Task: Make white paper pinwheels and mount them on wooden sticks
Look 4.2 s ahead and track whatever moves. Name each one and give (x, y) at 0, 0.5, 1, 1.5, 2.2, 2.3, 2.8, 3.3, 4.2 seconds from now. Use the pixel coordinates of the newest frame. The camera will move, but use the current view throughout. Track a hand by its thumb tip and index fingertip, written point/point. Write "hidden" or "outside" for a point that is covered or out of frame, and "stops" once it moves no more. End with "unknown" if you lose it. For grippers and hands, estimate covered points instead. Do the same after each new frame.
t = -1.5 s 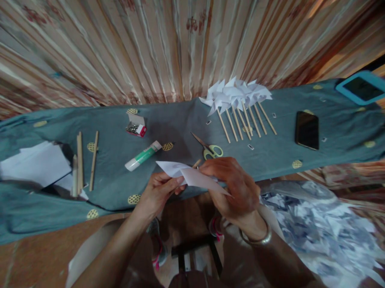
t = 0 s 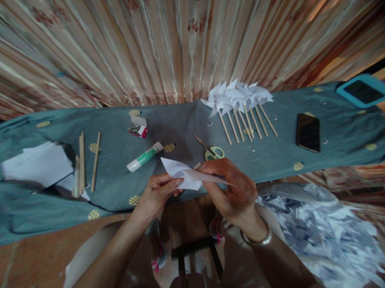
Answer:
white paper pinwheel: (191, 174) (191, 175) (191, 176) (192, 172) (180, 163) (179, 168) (179, 184) stops
wooden stick: (186, 181) (187, 181) (187, 181) (177, 191) (164, 205) (164, 212) (180, 231) (186, 233) (176, 232)
left hand: (185, 182)/(184, 186) (185, 182)/(184, 186) (184, 183)/(183, 185) (186, 183)/(185, 183) (181, 185)/(178, 179) (180, 191)/(177, 186) (186, 205)/(183, 202) (188, 209)/(188, 206) (183, 208)/(184, 206)
right hand: (205, 178)/(201, 175) (207, 179)/(202, 175) (206, 179)/(201, 177) (202, 173)/(202, 170) (181, 165)/(182, 157) (181, 169)/(179, 162) (184, 182)/(181, 179) (183, 184)/(179, 179) (185, 182)/(182, 177)

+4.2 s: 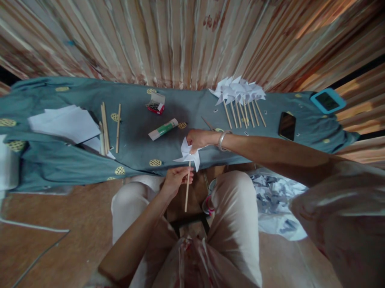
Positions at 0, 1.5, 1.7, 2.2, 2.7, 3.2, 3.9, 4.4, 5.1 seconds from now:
white paper pinwheel: (189, 153) (189, 130) (186, 118) (194, 111) (198, 114) (198, 113) (202, 116) (202, 117) (199, 114)
wooden stick: (188, 186) (191, 167) (192, 153) (193, 145) (195, 147) (195, 147) (197, 150) (197, 151) (195, 146)
left hand: (195, 167)/(193, 170) (195, 148)/(194, 150) (194, 136)/(192, 139) (198, 136)/(195, 136) (202, 142)/(196, 140) (203, 142)/(196, 140) (205, 145)/(199, 143) (205, 145)/(199, 143) (203, 142)/(195, 140)
right hand: (193, 153)/(190, 150) (209, 126)/(207, 127) (196, 144)/(198, 148) (189, 158)/(191, 161) (211, 123)/(208, 132) (204, 126)/(203, 131) (221, 117)/(219, 114) (215, 119)/(213, 122) (206, 123)/(208, 128)

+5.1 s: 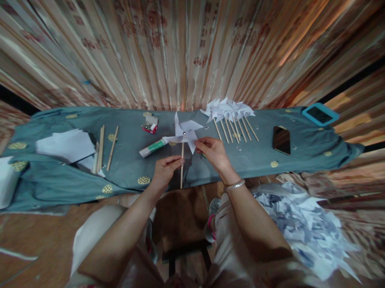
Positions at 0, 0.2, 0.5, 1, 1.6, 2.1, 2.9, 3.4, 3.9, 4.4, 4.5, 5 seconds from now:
white paper pinwheel: (184, 133) (184, 132) (184, 132) (188, 131) (187, 133) (195, 139) (190, 136) (190, 136) (187, 135) (186, 134) (186, 134) (191, 136)
wooden stick: (182, 163) (182, 162) (183, 164) (187, 163) (185, 165) (188, 170) (186, 167) (185, 167) (185, 166) (184, 166) (183, 166) (185, 169)
left hand: (188, 160)/(184, 158) (188, 159)/(183, 157) (188, 159)/(183, 156) (192, 157)/(188, 155) (191, 159)/(188, 158) (195, 166)/(192, 164) (192, 163)/(188, 160) (191, 162)/(188, 160) (190, 161)/(186, 159) (190, 161)/(186, 158) (189, 160)/(186, 158) (192, 163)/(188, 161)
right hand: (191, 141)/(195, 146) (188, 143)/(192, 148) (182, 146)/(188, 151) (183, 147)/(188, 155) (210, 133)/(211, 142) (209, 133)/(209, 133) (204, 134)/(204, 139) (198, 137)/(201, 143) (193, 141)/(197, 145) (188, 143)/(192, 150) (190, 142)/(192, 151) (209, 130)/(209, 133)

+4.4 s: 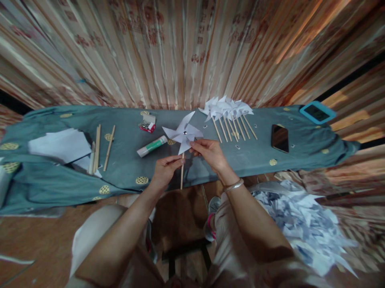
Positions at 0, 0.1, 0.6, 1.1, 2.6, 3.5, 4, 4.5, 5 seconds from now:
white paper pinwheel: (185, 133) (184, 133) (189, 135) (189, 136) (185, 133) (184, 133) (193, 141) (190, 139) (187, 138)
wooden stick: (182, 165) (182, 165) (184, 168) (184, 168) (183, 165) (181, 166) (184, 173) (183, 172) (182, 169)
left hand: (188, 160)/(185, 158) (188, 159)/(184, 157) (191, 162)/(187, 160) (192, 162)/(188, 161) (188, 160)/(185, 158) (187, 160)/(184, 158) (192, 168)/(188, 164) (189, 167)/(187, 164) (188, 165)/(185, 162)
right hand: (187, 142)/(190, 149) (188, 140)/(191, 150) (208, 128)/(208, 132) (199, 133)/(202, 143) (189, 138)/(193, 147) (203, 133)/(203, 144) (203, 134)/(205, 145) (199, 136)/(202, 146) (195, 137)/(199, 146)

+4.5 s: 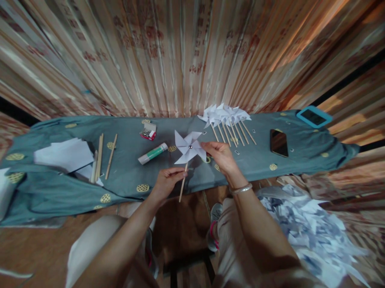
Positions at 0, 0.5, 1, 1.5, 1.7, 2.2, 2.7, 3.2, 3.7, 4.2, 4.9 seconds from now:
white paper pinwheel: (190, 146) (187, 145) (185, 144) (184, 144) (184, 144) (184, 144) (177, 137) (168, 131) (196, 108) (203, 115) (201, 120)
wooden stick: (183, 178) (183, 176) (181, 175) (181, 176) (181, 176) (180, 175) (178, 171) (178, 163) (201, 132) (209, 132) (210, 139)
left hand: (189, 174)/(188, 171) (189, 172)/(186, 169) (187, 171)/(185, 168) (187, 171)/(184, 168) (186, 170)/(183, 167) (186, 170)/(184, 167) (183, 165)/(180, 163) (179, 157)/(177, 155) (182, 158)/(179, 154) (179, 160)/(177, 157) (179, 162)/(178, 165)
right hand: (198, 144)/(202, 153) (195, 145)/(199, 153) (191, 147)/(195, 154) (188, 149)/(191, 157) (186, 150)/(189, 158) (183, 152)/(185, 160) (182, 160)/(185, 169) (178, 178)/(182, 182) (202, 148)/(206, 152) (212, 142)/(214, 140) (181, 152)/(181, 146)

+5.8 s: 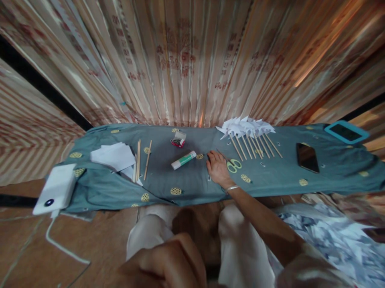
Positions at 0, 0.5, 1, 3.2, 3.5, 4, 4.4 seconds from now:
white square paper sheet: hidden hidden (115, 154) (135, 152) (203, 179) (214, 176) (212, 177)
right hand: (207, 161)/(207, 154) (207, 161)/(207, 155) (208, 161)/(207, 155) (208, 161)/(207, 154) (210, 152)/(204, 156) (215, 167)/(217, 168) (220, 170)/(223, 176)

